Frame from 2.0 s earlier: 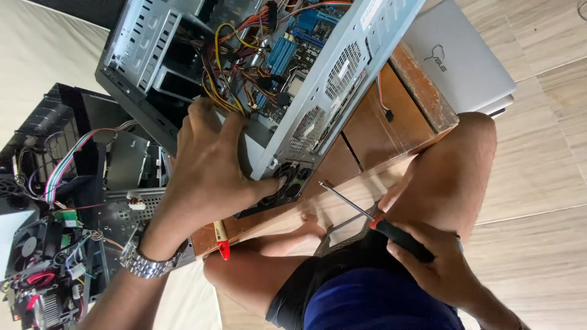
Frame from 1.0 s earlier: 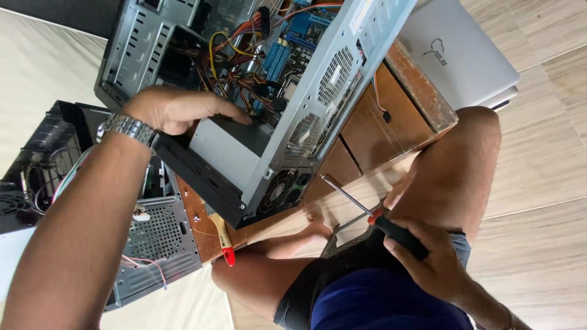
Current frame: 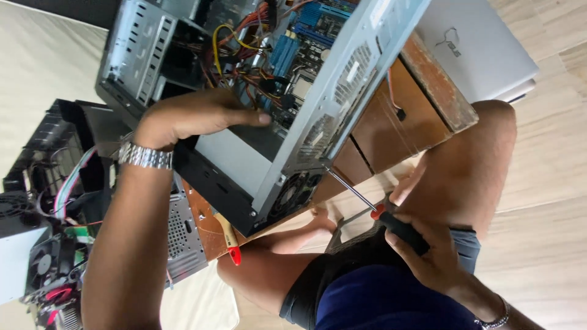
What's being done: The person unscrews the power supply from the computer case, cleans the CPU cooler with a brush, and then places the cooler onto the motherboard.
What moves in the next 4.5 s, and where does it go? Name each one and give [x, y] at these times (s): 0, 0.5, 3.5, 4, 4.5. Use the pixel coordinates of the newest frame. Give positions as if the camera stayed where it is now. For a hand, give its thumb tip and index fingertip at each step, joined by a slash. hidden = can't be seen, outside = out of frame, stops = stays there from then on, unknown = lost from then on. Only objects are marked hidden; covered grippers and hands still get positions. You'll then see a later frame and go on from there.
red and black screwdriver: [380, 214] [371, 283] [435, 229] [364, 248] [325, 262]
left hand: [271, 120]/[219, 115] [289, 303]/[299, 268] [136, 309]/outside [239, 236]/[205, 218] [215, 285]/[219, 289]
right hand: [389, 237]/[390, 227] [389, 303]/[379, 275] [389, 236]/[398, 226] [374, 277]/[370, 230] [343, 295]/[331, 252]

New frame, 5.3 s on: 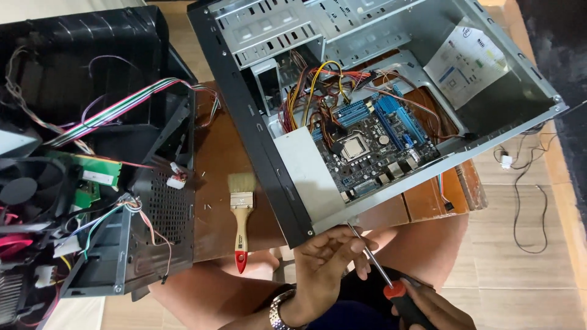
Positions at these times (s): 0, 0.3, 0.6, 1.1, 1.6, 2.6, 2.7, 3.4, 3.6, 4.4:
red and black screwdriver: [393, 288] [396, 290] [399, 287] [397, 295] [403, 298] [405, 293] [399, 276] [343, 263] [345, 262] [346, 289]
left hand: [360, 242]/[364, 237] [366, 241]/[373, 252] [401, 294]/[404, 283] [335, 209]/[313, 196] [351, 167]/[316, 139] [354, 148]/[319, 145] [354, 153]/[318, 144] [356, 157]/[319, 135] [358, 156]/[320, 133] [362, 154]/[334, 127]
right hand: [412, 316]/[397, 278] [420, 305]/[401, 296] [410, 324]/[414, 284] [422, 329]/[414, 300] outside/[426, 313] [414, 307]/[426, 300] [405, 301]/[412, 283] [327, 243]/[350, 253] [331, 245]/[352, 249] [336, 263]/[355, 273]

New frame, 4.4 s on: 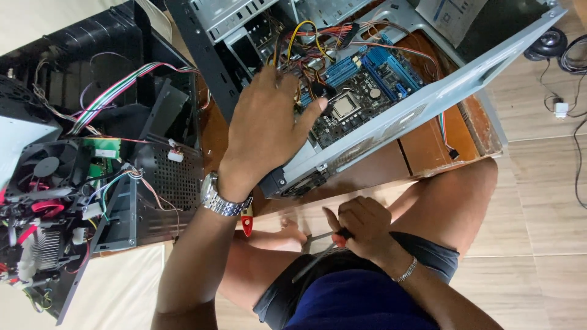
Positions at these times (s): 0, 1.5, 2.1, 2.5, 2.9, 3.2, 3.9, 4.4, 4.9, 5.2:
red and black screwdriver: [337, 241] [363, 250] [348, 234] [370, 246] [378, 255] [377, 227] [371, 224] stops
small silver screw: hidden [202, 202] [240, 199] [282, 220] [319, 221] [336, 184] [328, 182] [327, 179] hidden hidden
left hand: [322, 102]/[296, 80] [202, 200]/[208, 196] [234, 203]/[250, 196] [252, 223]/[269, 220] [282, 235]/[284, 224] [303, 193]/[275, 127] [300, 185]/[315, 164] [315, 237]/[311, 170] [300, 197]/[311, 170] [299, 183]/[313, 169]
right hand: [325, 217]/[345, 226] [381, 275]/[366, 236] [369, 261]/[356, 224] [392, 269]/[377, 234] [395, 274]/[390, 243] [385, 245]/[381, 222] [380, 240]/[373, 222] [377, 240]/[372, 222] stops

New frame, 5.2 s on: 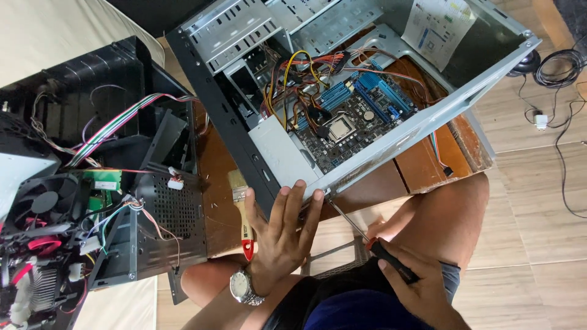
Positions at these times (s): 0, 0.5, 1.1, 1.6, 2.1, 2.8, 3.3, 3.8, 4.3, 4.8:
left hand: [305, 207]/[318, 194] [338, 241]/[323, 192] [314, 201]/[310, 196] [321, 203]/[312, 197] [321, 198]/[312, 197] [338, 226]/[316, 195] [330, 212]/[321, 194] [331, 211]/[322, 194] [336, 210]/[324, 192] [356, 244]/[360, 229]
right hand: [380, 262]/[375, 241] [382, 259]/[387, 247] [385, 252]/[386, 243] [386, 253]/[381, 245] [382, 255]/[382, 254] [386, 255]/[377, 254] [383, 258]/[380, 261] [384, 253]/[374, 249] [378, 256]/[366, 261] [380, 245]/[372, 277]

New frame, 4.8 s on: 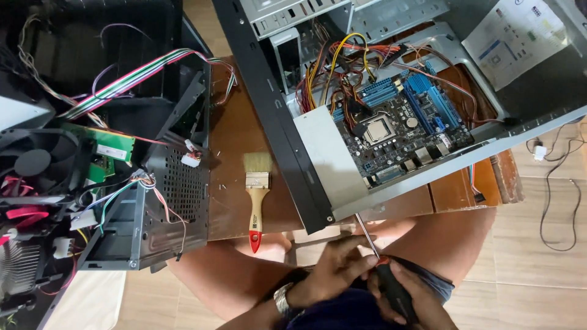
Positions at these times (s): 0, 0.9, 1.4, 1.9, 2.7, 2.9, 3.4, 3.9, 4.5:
red and black screwdriver: [381, 262] [385, 262] [395, 257] [418, 246] [489, 215] [409, 237] [431, 264] [431, 264] [435, 274]
left hand: [377, 260]/[380, 242] [387, 262]/[377, 259] [342, 222]/[337, 207] [242, 220]/[246, 212] [332, 244]/[294, 205] [347, 220]/[329, 182] [363, 207]/[344, 185] [370, 218]/[357, 197] [365, 266]/[347, 271]
right hand: [393, 260]/[377, 290] [386, 277]/[396, 273] [407, 274]/[406, 268] unknown

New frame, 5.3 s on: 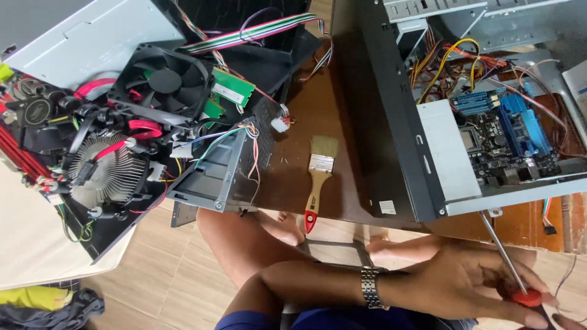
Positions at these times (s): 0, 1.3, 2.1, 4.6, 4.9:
red and black screwdriver: [526, 296] [514, 293] [503, 288] [373, 254] [341, 223]
left hand: [528, 299]/[534, 286] [550, 326]/[531, 293] [487, 227]/[466, 210] [200, 292]/[170, 287] [139, 208]/[28, 185]
right hand: [496, 293]/[514, 274] outside/[545, 318] outside/[522, 307] [376, 276]/[366, 230] [343, 281]/[324, 250]

